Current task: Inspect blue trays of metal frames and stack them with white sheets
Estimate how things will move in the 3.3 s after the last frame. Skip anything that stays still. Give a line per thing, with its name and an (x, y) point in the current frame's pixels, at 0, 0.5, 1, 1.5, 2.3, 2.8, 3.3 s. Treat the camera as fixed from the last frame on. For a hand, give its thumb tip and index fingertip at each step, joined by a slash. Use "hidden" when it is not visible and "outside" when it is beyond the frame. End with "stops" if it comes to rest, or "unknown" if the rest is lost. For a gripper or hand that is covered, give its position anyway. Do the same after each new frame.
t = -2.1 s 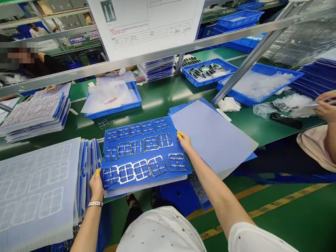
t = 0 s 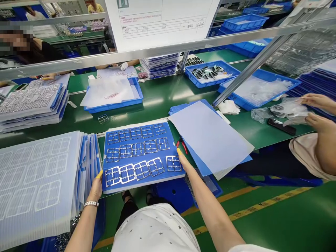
translucent white sheet: (36, 183) (36, 183) (36, 183) (36, 183) (34, 183) (28, 187) (23, 179)
left hand: (103, 173)/(106, 168) (103, 180)/(102, 177) (95, 201)/(90, 191) (60, 216)/(67, 209) outside outside outside

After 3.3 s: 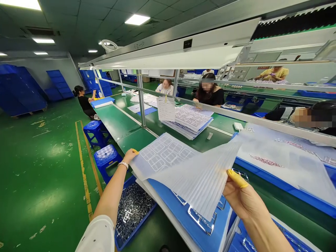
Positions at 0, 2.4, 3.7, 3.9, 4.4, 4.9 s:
translucent white sheet: (181, 168) outside outside stops
blue tray of metal frames: (186, 206) (186, 206) (186, 206) (186, 206) (184, 181) (176, 174)
left hand: (138, 151)/(136, 150) (238, 244)/(232, 226) outside (167, 180)/(165, 175) (143, 148)/(142, 148) (141, 147)/(141, 148)

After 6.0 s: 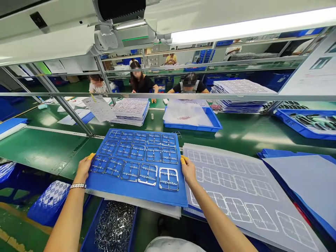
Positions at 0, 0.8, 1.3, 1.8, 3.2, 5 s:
blue tray of metal frames: (139, 162) (194, 171) (263, 196) (290, 210) (297, 213) (276, 202)
right hand: (181, 158)/(178, 155) (244, 170)/(239, 164) (328, 205)/(315, 194) outside outside outside

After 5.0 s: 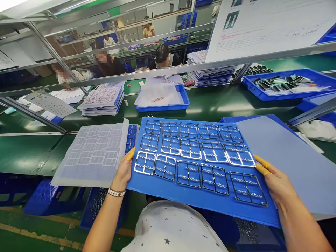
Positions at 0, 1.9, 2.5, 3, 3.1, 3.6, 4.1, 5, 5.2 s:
blue tray of metal frames: (194, 161) (197, 161) (198, 161) (197, 161) (196, 161) (193, 160) (190, 156) (183, 154) (182, 153)
left hand: (136, 151)/(138, 148) (136, 151)/(139, 144) (137, 150)/(140, 144) (135, 152)/(137, 146) (135, 152)/(137, 146) (134, 150)/(137, 145) (133, 148)/(135, 145) (129, 148)/(130, 144) (128, 147)/(130, 144)

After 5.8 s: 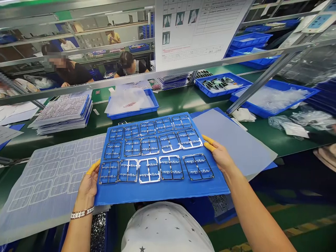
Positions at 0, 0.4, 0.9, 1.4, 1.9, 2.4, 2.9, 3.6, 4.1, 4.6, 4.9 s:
blue tray of metal frames: (153, 156) (153, 158) (153, 158) (153, 159) (155, 159) (156, 159) (156, 160) (155, 161) (154, 163) (158, 163) (158, 164)
right hand: (201, 143)/(200, 136) (202, 144)/(199, 137) (202, 145)/(200, 138) (202, 146)/(200, 139) (202, 147)/(201, 140) (203, 147)/(202, 141) (204, 148)/(203, 141) (209, 149)/(206, 141) (214, 148)/(209, 140) (220, 149)/(213, 141) (223, 151)/(216, 142)

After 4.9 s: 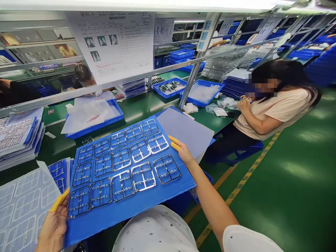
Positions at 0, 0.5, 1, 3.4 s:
blue tray of metal frames: (123, 172) (127, 172) (130, 170) (134, 176)
left hand: (64, 193)/(67, 190) (68, 192)/(69, 189) (72, 191)/(75, 189) (73, 211)/(77, 207)
right hand: (170, 142)/(166, 136) (173, 144)/(170, 138) (175, 144)/(172, 138) (177, 148)/(173, 143)

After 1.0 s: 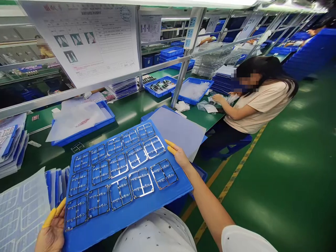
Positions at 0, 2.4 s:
blue tray of metal frames: (121, 176) (126, 182)
left hand: (58, 206)/(61, 203) (60, 228)/(66, 222)

